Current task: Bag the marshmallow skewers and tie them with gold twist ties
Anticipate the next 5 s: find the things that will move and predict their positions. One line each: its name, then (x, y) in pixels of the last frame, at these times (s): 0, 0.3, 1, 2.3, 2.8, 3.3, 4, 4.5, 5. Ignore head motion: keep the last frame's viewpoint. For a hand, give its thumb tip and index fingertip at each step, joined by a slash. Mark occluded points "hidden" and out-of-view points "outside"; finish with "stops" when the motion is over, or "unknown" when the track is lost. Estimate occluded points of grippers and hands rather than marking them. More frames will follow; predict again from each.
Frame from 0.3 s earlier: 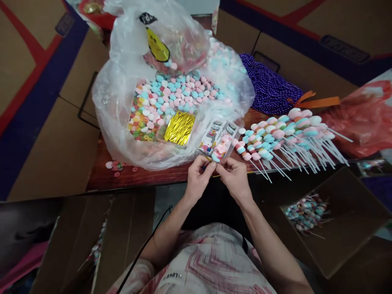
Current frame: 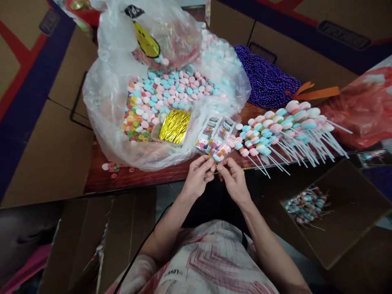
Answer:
pastel marshmallow skewer: (224, 149) (235, 156) (240, 155) (288, 198) hidden hidden hidden hidden hidden
clear printed candy bag: (225, 148) (236, 154) (241, 153) (288, 195) hidden hidden hidden hidden hidden
gold twist tie: (219, 167) (223, 171) (234, 174) (280, 216) hidden hidden hidden hidden hidden
pastel marshmallow skewer: hidden hidden hidden (240, 147) (240, 147) (242, 149) (248, 164) (244, 164) (249, 169)
left hand: (217, 159)/(212, 164) (229, 169)/(224, 173) (241, 172)/(232, 173) (278, 212)/(274, 212) (228, 139)/(233, 137) (240, 124)/(241, 130) (240, 126)/(244, 126) (248, 120)/(250, 120) (236, 158)/(242, 153)
right hand: (218, 165)/(220, 171) (225, 173)/(226, 172) (241, 181)/(236, 177) (274, 218)/(271, 223) (279, 190)/(276, 187) (268, 157)/(266, 153) (258, 182)/(252, 182) (255, 181)/(249, 181) (262, 188)/(255, 188)

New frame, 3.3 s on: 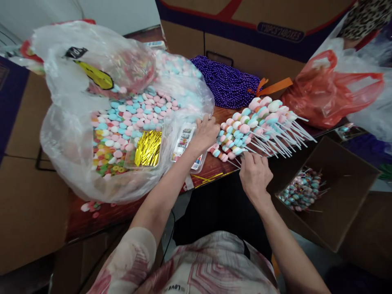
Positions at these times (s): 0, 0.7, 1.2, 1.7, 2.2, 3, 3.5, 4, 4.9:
pastel marshmallow skewer: (219, 154) (228, 168) (224, 168) (229, 173) (228, 175) (227, 174) (225, 173) (215, 164) (211, 178)
left hand: (212, 130)/(216, 134) (212, 132)/(216, 131) (216, 126)/(219, 125) (214, 165)/(220, 158) (214, 166)/(223, 165) (220, 168)/(226, 170) (203, 168)/(205, 166) (189, 150)/(185, 160) (255, 182)/(261, 185)
right hand: (244, 157)/(242, 153) (238, 185)/(234, 186) (236, 184)/(231, 186) (243, 191)/(238, 191) (242, 191)/(237, 193) (236, 185)/(233, 193) (236, 186)/(233, 190) (230, 182)/(227, 176) unknown

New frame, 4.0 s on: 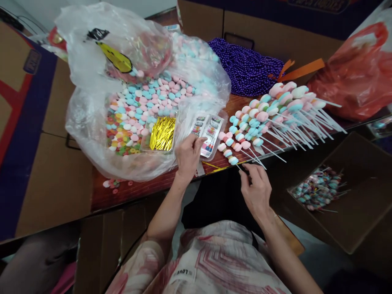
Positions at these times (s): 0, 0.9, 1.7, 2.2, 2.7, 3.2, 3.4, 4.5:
pastel marshmallow skewer: (228, 154) (224, 167) hidden hidden hidden hidden hidden hidden
left hand: (204, 136)/(199, 146) (270, 174)/(275, 178) (255, 171)/(255, 170) (262, 173)/(269, 176) (270, 177)/(271, 172) (268, 175)/(264, 180) (262, 168)/(258, 172) (265, 186)/(269, 185)

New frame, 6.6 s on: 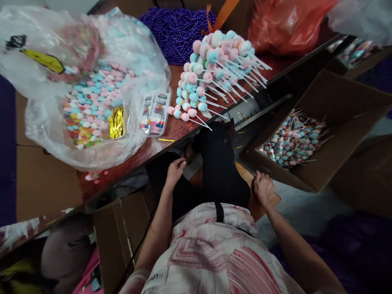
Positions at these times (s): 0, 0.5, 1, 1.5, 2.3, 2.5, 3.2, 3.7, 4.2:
open cardboard box of wrapped skewers: (315, 131) (315, 131) (315, 131) (315, 131) (315, 131) (315, 131) (315, 131) (317, 133) (330, 138)
left hand: (187, 162)/(187, 160) (156, 150)/(173, 149) (156, 147)/(175, 150) (157, 147)/(174, 151) (156, 147)/(175, 151) (155, 148)/(174, 151) (155, 149)/(175, 151) (155, 149)/(175, 152) (187, 148)/(195, 152)
right hand: (258, 173)/(258, 179) (258, 173)/(258, 178) (258, 173)/(258, 178) (258, 174)/(258, 179) (259, 172)/(258, 177) (258, 173)/(258, 177) (258, 175)/(255, 177) (298, 166)/(295, 166) (328, 187)/(313, 182)

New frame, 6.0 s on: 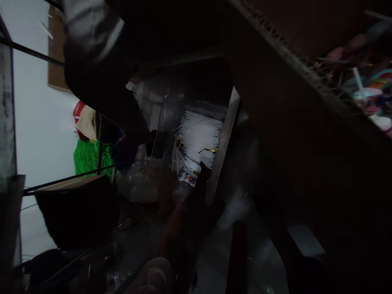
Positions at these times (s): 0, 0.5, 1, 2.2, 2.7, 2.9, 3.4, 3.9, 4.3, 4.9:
pastel marshmallow skewer: hidden (166, 202) (172, 231) hidden hidden hidden hidden hidden hidden hidden

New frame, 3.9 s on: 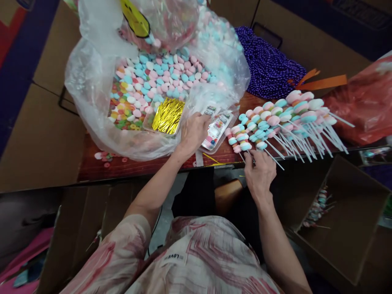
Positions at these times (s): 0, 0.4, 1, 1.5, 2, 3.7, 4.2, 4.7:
pastel marshmallow skewer: (241, 138) (241, 138) (241, 138) (241, 138) (241, 138) (226, 135) (225, 139) (239, 152)
clear printed candy bag: (215, 131) (226, 142) (225, 167) (229, 173) (223, 167) (212, 139) (212, 139) (210, 145)
left hand: (209, 121)/(211, 125) (222, 138)/(221, 138) (233, 164)/(227, 165) (227, 168)/(225, 172) (223, 165)/(220, 164) (205, 146)/(205, 147) (206, 145)/(206, 145) (200, 136)/(200, 141)
right hand: (246, 153)/(247, 152) (229, 156)/(229, 150) (241, 172)/(235, 175) (242, 177)/(240, 184) (243, 169)/(242, 184) (224, 157)/(227, 165) (225, 157)/(229, 169) (250, 176)/(238, 182)

